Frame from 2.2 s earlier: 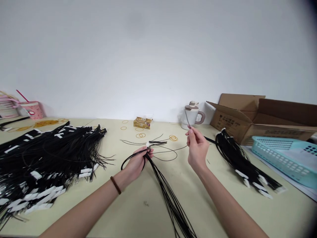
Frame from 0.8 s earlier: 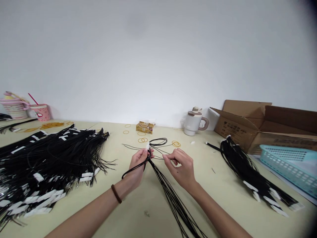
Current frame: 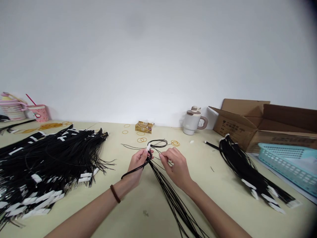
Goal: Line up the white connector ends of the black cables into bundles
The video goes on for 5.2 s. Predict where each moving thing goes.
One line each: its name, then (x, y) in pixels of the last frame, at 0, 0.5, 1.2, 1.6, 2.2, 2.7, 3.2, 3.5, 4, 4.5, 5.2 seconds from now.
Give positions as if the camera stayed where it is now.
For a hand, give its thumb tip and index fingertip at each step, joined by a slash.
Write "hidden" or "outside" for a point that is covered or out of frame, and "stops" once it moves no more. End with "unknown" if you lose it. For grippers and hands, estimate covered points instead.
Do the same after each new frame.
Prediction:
left hand: (149, 150)/(153, 154) (150, 151)/(154, 156) (154, 154)/(157, 160) (155, 155)/(155, 164) (149, 152)/(151, 153) (151, 155)/(153, 156) (150, 154)/(151, 154) (151, 153)/(153, 154) (153, 156)/(154, 156) (153, 156)/(154, 156) (149, 152)/(150, 151)
right hand: (162, 156)/(161, 161) (162, 156)/(161, 162) (162, 156)/(161, 159) (162, 158)/(159, 163) (161, 157)/(160, 147) (176, 146)/(174, 142) (177, 147)/(173, 143) (158, 164)/(153, 163) (158, 164)/(153, 165) (159, 164)/(154, 164) (168, 148)/(164, 150)

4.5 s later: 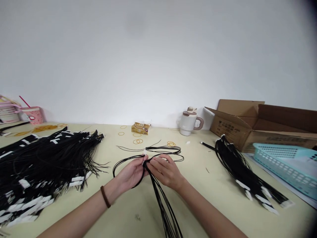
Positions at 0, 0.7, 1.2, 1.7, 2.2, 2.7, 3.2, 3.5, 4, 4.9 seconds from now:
left hand: (147, 159)/(147, 159) (143, 154)/(144, 154) (142, 155)/(143, 154) (144, 156)/(146, 155) (144, 157)/(146, 156) (145, 156)/(146, 156) (148, 158)/(151, 163) (150, 160)/(152, 168) (147, 158)/(149, 158) (148, 160)/(150, 161)
right hand: (152, 167)/(147, 166) (161, 151)/(157, 152) (166, 151)/(163, 149) (158, 159)/(156, 159) (157, 160)/(156, 159) (158, 158)/(157, 159) (155, 160)/(156, 163) (155, 162)/(152, 165) (155, 164)/(149, 162) (150, 171)/(147, 172)

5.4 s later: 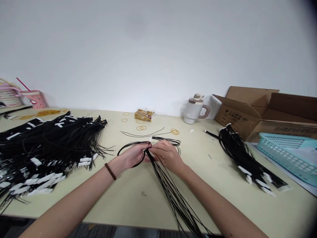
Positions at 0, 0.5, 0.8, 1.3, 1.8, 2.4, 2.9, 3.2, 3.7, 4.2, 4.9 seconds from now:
black cable bundle with white connectors: (149, 154) (147, 153) (148, 150) (145, 147) (150, 150) (152, 151) stops
left hand: (152, 146)/(154, 146) (153, 145)/(158, 145) (151, 141)/(153, 142) (144, 137)/(145, 136) (151, 138)/(155, 141) (152, 138)/(154, 143) (152, 139)/(152, 145) (151, 138)/(152, 145) (152, 139)/(154, 144) (152, 139)/(153, 146) (152, 140)/(154, 147)
right hand: (155, 151)/(149, 151) (160, 141)/(156, 140) (169, 132)/(165, 135) unknown

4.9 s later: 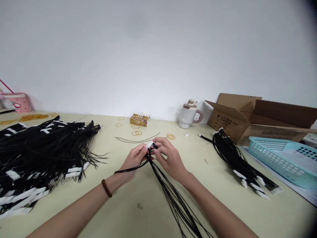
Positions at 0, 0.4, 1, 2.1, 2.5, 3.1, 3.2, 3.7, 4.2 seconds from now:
black cable bundle with white connectors: (150, 160) (151, 160) (152, 162) (139, 151) (142, 154) (150, 157) (150, 157) (150, 157) (142, 153)
left hand: (149, 147)/(151, 154) (150, 147)/(152, 154) (151, 149)/(152, 156) (138, 141)/(139, 141) (141, 142)/(142, 143) (149, 146)/(149, 148) (149, 146)/(149, 148) (149, 147)/(149, 148) (141, 143)/(142, 144)
right hand: (157, 151)/(155, 157) (157, 152)/(157, 159) (158, 151)/(157, 158) (161, 147)/(159, 148) (159, 156)/(150, 153) (155, 156)/(149, 156) (155, 156)/(150, 156) (154, 155)/(149, 154) (186, 129)/(182, 131)

